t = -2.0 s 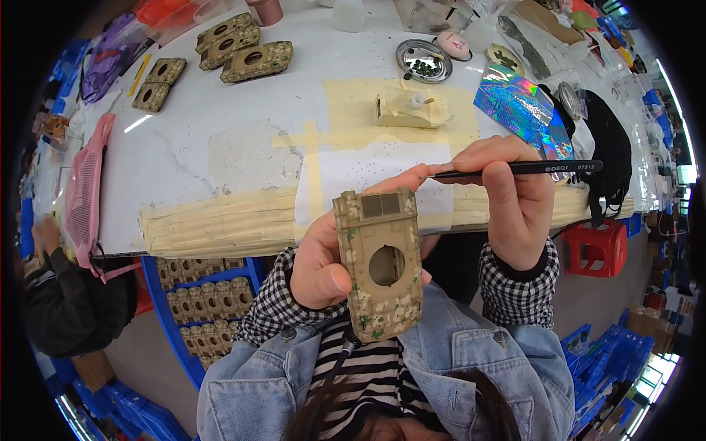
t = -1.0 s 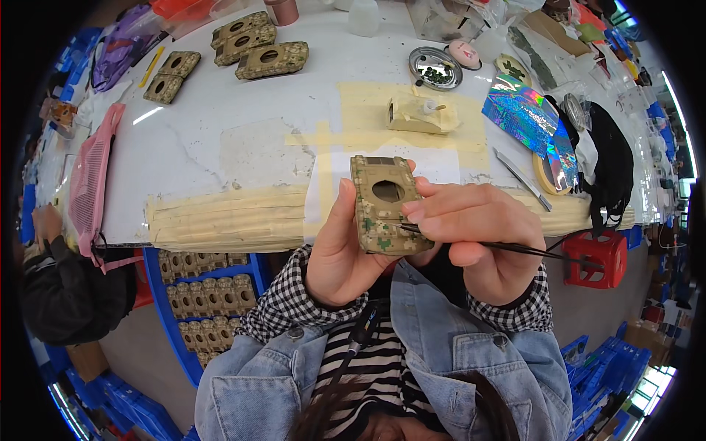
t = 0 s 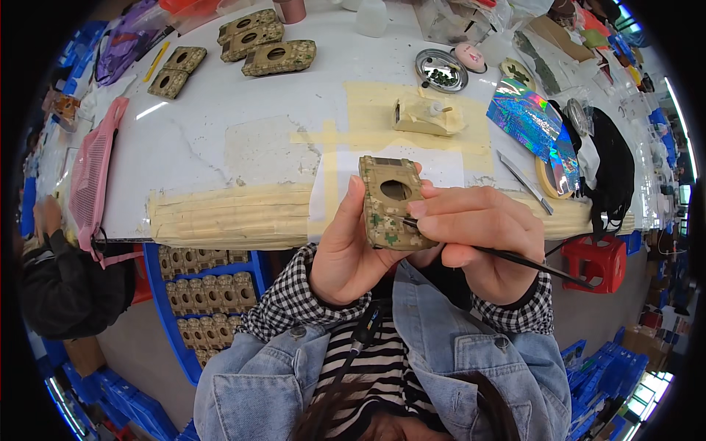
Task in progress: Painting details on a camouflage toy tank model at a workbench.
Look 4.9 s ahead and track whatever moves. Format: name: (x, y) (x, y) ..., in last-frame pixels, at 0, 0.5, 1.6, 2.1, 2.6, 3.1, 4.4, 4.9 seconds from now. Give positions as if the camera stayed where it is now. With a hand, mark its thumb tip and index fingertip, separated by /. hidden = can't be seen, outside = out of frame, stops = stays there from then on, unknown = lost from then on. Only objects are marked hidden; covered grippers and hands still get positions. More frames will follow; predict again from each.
black tweezers: (496, 252) (498, 248) (494, 241) (496, 237) (498, 232) (500, 228) hidden (498, 228)

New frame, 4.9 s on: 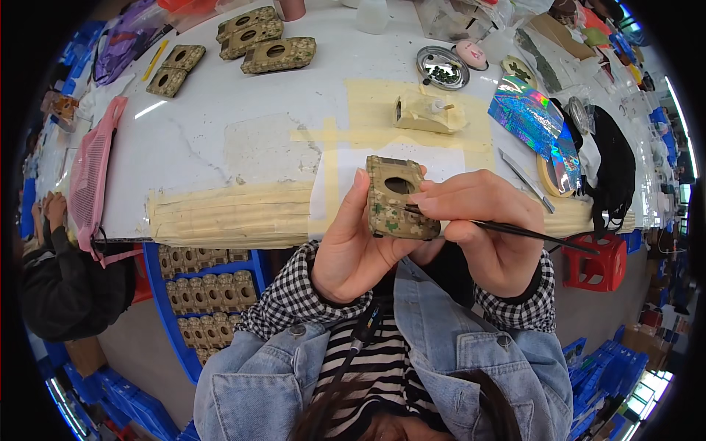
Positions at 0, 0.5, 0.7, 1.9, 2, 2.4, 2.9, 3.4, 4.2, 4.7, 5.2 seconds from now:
camouflage toy tank hull: (400, 197) hidden hidden hidden hidden (400, 199) (391, 190) (392, 192) (395, 194) (391, 194) (373, 191)
black tweezers: (501, 227) hidden hidden (499, 229) (499, 229) (514, 212) (495, 146) (517, 162) (491, 197) (521, 163) (498, 145)
thin needle applicator with yellow grip: (448, 107) (448, 107) (448, 107) (448, 107) (448, 107) (448, 107) (448, 107) (474, 113) (440, 184) (480, 126) (424, 88)

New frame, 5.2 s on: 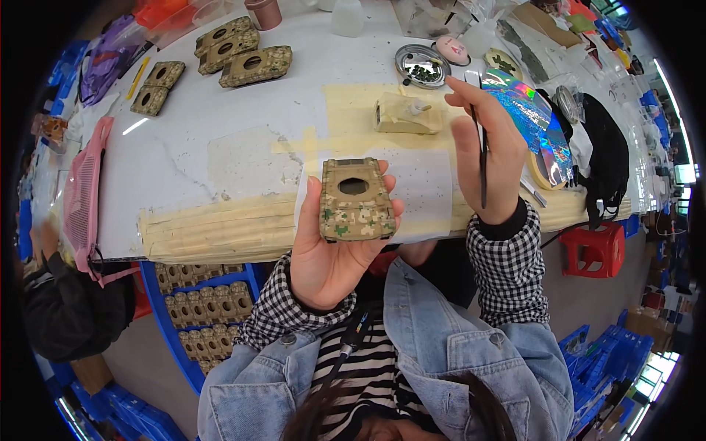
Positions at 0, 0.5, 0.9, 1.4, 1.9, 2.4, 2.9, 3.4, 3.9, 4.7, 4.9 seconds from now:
camouflage toy tank hull: (356, 200) (363, 195) (361, 195) (361, 196) (361, 197) (361, 198) (363, 199) (364, 200) (379, 237) (386, 247) (386, 248)
black tweezers: (482, 143) (491, 191) (465, 232) (496, 191) (490, 188) (488, 189) (489, 187) (488, 187) (497, 160) (496, 157) (506, 166)
right hand: (452, 117)/(460, 89) (459, 190)/(457, 179) (437, 217)/(444, 196) (466, 188)/(460, 179) (462, 182)/(452, 180) (461, 183)/(451, 180) (460, 181)/(452, 180) (458, 183)/(451, 179) (491, 152)/(459, 167) (489, 148)/(454, 160) (497, 156)/(461, 159)

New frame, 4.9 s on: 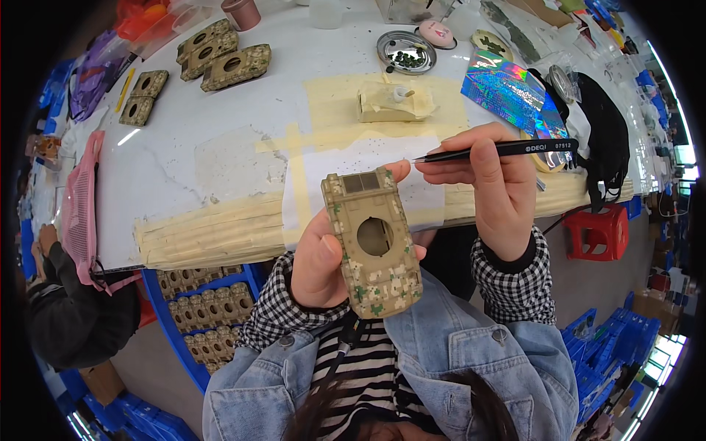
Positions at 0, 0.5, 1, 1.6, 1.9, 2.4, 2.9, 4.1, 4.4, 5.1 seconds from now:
camouflage toy tank hull: (373, 243) (369, 244) (368, 244) (368, 243) (364, 248) (370, 255) (369, 253) (345, 250) (346, 257) (346, 267)
black tweezers: (496, 149) (494, 169) (493, 166) (492, 165) (498, 165) (493, 154) (491, 154) (546, 173) (570, 222) (518, 287)
left hand: (322, 233)/(386, 179) (316, 243)/(388, 166) (312, 244)/(385, 164) (312, 244)/(386, 162) (285, 252)/(387, 164) (322, 260)/(395, 173) (319, 256)/(391, 172) (275, 250)/(360, 159) (289, 251)/(366, 163) (301, 270)/(371, 168)
right hand: (485, 138)/(448, 144) (467, 161)/(440, 152) (465, 159)/(438, 150) (466, 159)/(439, 151) (489, 158)/(447, 150) (483, 142)/(445, 150) (480, 142)/(443, 150) (560, 170)/(516, 157) (577, 221)/(547, 200) (494, 270)/(489, 255)

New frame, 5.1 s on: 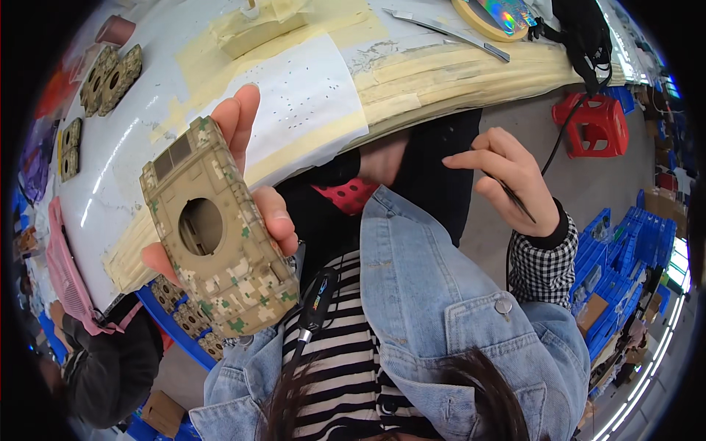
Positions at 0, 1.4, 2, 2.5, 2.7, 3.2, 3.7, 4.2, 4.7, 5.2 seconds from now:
camouflage toy tank hull: (217, 229) (198, 231) (191, 235) (167, 236) (159, 236) (134, 223) (132, 195) (160, 172) (175, 163) (176, 163)
black tweezers: (511, 195) (485, 187) (421, 232) (399, 236) (390, 238) (362, 242) (427, 35) (396, 85) (399, 74) (397, 75)
left hand: (141, 255)/(233, 101) (138, 262)/(210, 106) (127, 266)/(199, 109) (124, 269)/(176, 116) (116, 268)/(166, 117) (86, 254)/(136, 116) (87, 220)/(141, 106) (104, 193)/(172, 90) (112, 188)/(184, 87) (112, 188)/(186, 86)
right hand: (471, 177)/(460, 159) (488, 204)/(495, 200) (415, 255)/(378, 246) (343, 245)/(318, 241) (350, 264)/(346, 258) (372, 238)/(352, 227) outside/(364, 53) (353, 103)/(344, 84) (357, 96)/(351, 88) (352, 96)/(350, 90)

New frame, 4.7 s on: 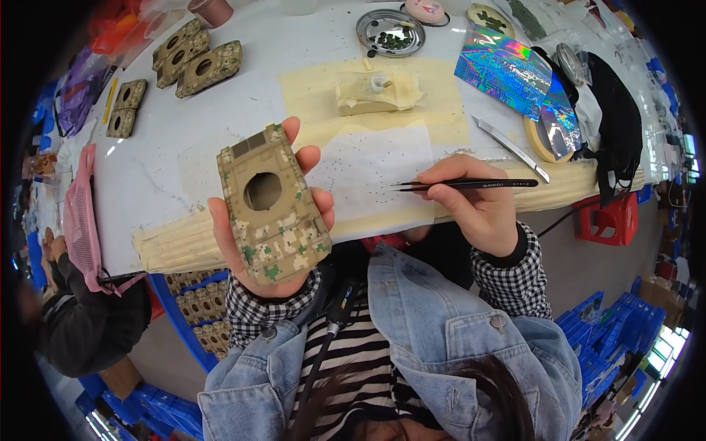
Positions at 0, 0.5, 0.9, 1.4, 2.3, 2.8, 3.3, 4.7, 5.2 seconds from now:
camouflage toy tank hull: (272, 204) (273, 204) (276, 204) (290, 200) (315, 193) (324, 188) (332, 184) stops
black tweezers: (468, 184) (465, 182) (465, 182) (466, 181) (510, 177) (478, 215) (474, 221) (469, 238) (465, 228)
right hand: (431, 191)/(428, 182) (426, 189)/(424, 180) (425, 189)/(423, 180) (425, 188)/(423, 181) (457, 187)/(446, 164) (390, 246)/(380, 211) (376, 249)/(374, 214) (374, 266)/(362, 216) (377, 247)/(367, 211)

